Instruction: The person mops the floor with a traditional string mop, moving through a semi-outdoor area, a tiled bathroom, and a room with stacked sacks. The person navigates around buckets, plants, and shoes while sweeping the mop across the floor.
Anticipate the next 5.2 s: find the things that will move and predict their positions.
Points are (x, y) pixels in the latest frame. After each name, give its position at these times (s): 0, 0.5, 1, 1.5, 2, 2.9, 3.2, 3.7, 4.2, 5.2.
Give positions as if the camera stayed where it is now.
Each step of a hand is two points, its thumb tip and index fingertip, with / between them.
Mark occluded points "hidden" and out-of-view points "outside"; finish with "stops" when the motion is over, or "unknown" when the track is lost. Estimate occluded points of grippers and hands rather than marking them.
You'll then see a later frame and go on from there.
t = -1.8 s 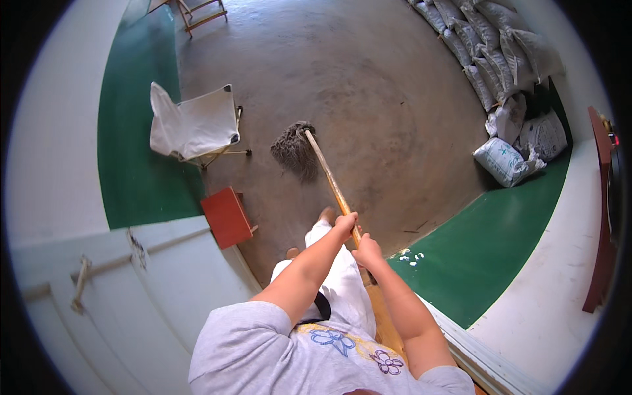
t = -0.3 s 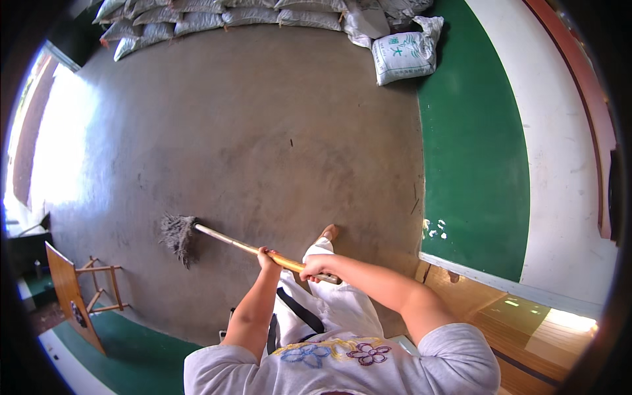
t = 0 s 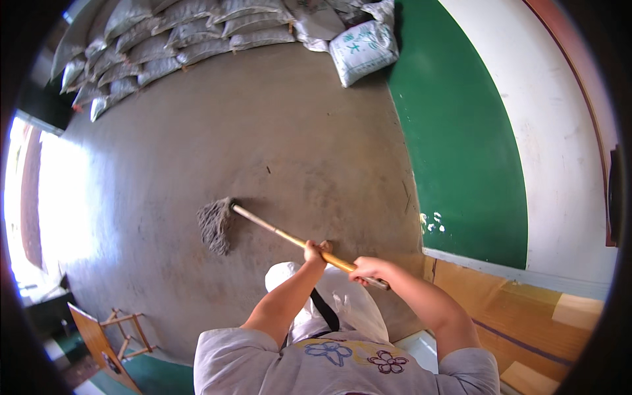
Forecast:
string mop with wooden handle: (278, 232) (358, 173) (370, 232) (350, 307) (278, 249) (129, 188) (143, 197) (177, 120) (248, 71) (203, 159)
left hand: (310, 239)/(313, 245) (365, 203)/(364, 209) (355, 262)/(350, 263) (331, 321)/(327, 321) (285, 266)/(281, 268) (159, 195)/(162, 201) (173, 197)/(179, 201) (213, 116)/(218, 120) (271, 88)/(270, 95) (216, 200)/(214, 204)
right hand: (347, 280)/(352, 279) (358, 243)/(360, 246) (333, 284)/(333, 286) (296, 330)/(296, 335) (225, 279)/(231, 286) (145, 215)/(148, 216) (171, 192)/(176, 191) (227, 92)/(229, 87) (267, 99)/(275, 99) (149, 213)/(153, 218)

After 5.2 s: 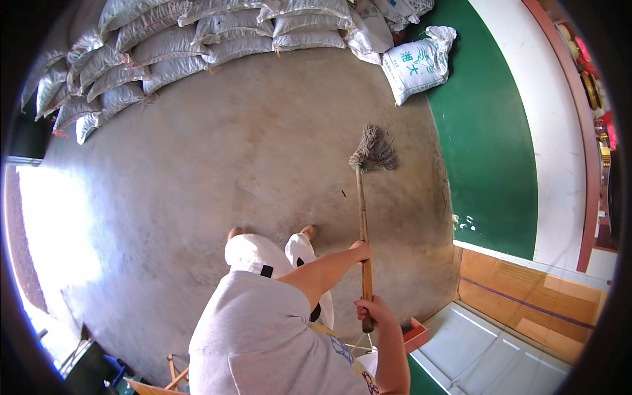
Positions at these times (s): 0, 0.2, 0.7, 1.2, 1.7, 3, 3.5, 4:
string mop with wooden handle: (363, 222) (322, 225) (193, 255) (184, 298) (257, 288) (188, 282) (103, 228) (86, 241)
left hand: (368, 254)/(365, 257) (336, 260)/(333, 260) (221, 262)/(219, 265) (223, 309)/(225, 309) (284, 303)/(284, 308) (210, 293)/(209, 294) (123, 232)/(124, 235) (100, 244)/(103, 247)
right hand: (356, 302)/(361, 304) (315, 311)/(320, 314) (202, 330)/(207, 336) (233, 366)/(237, 366) (287, 363)/(295, 361) (180, 337)/(183, 342) (106, 281)/(107, 283) (107, 275)/(109, 273)

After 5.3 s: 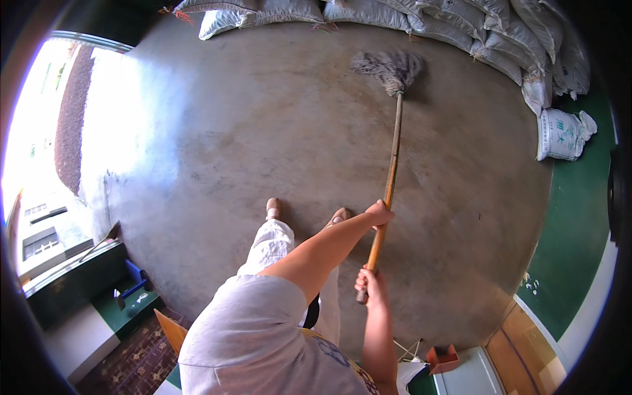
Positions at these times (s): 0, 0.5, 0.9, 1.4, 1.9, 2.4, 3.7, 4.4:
string mop with wooden handle: (392, 173) (324, 200) (208, 211) (147, 201) (146, 194) (144, 170) (99, 90) (105, 73)
left hand: (394, 214)/(384, 210) (333, 232)/(331, 232) (240, 218)/(239, 219) (174, 200)/(175, 201) (173, 178)/(175, 179) (161, 150)/(167, 149) (109, 83)/(111, 82) (116, 68)/(118, 71)
right hand: (362, 270)/(367, 267) (266, 273)/(272, 277) (186, 271)/(188, 274) (155, 247)/(155, 247) (156, 180)/(160, 175) (130, 130)/(134, 128) (92, 67)/(92, 66) (102, 67)/(104, 65)

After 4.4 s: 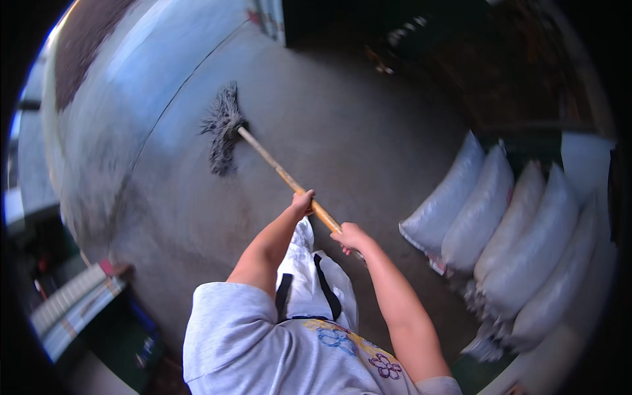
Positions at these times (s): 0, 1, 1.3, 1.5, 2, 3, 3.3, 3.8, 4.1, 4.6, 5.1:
string mop with wooden handle: (283, 174) (350, 282) (326, 273) (280, 255) (193, 226) (286, 333) (280, 339) (198, 300) (155, 255) (160, 291) (165, 352)
left hand: (314, 192)/(312, 196) (340, 303)/(335, 294) (321, 293)/(317, 291) (287, 271)/(282, 270) (212, 243)/(211, 243) (269, 329)/(269, 323) (265, 336)/(268, 328) (202, 305)/(198, 302) (168, 265)/(167, 267) (173, 290)/(175, 288) (161, 344)/(158, 341)
right hand: (333, 236)/(340, 240) (308, 331)/(308, 335) (282, 324)/(284, 328) (240, 308)/(243, 313) (194, 296)/(197, 300) (237, 357)/(239, 355) (229, 343)/(237, 346) (164, 328)/(176, 327) (142, 305)/(149, 301) (158, 325)/(162, 325) (135, 357)/(136, 358)

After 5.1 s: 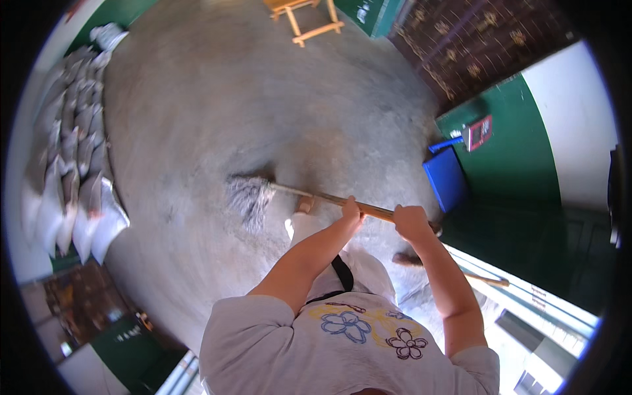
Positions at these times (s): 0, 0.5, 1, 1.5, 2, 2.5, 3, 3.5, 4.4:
string mop with wooden handle: (326, 198) (375, 148) (367, 196) (316, 297) (322, 329) (401, 336) (423, 353) (452, 352) (462, 354)
left hand: (353, 196)/(356, 200) (380, 178)/(373, 182) (348, 226)/(341, 217) (274, 309)/(271, 301) (282, 331)/(281, 326) (383, 339)/(384, 331) (397, 357)/(397, 356) (433, 356)/(434, 355) (448, 351)/(448, 351)
right hand: (400, 220)/(401, 216) (378, 218)/(385, 220) (323, 258)/(325, 265) (236, 324)/(235, 329) (250, 336)/(251, 339) (369, 338)/(366, 341) (395, 363)/(393, 365) (434, 361)/(432, 362) (446, 374)/(444, 374)

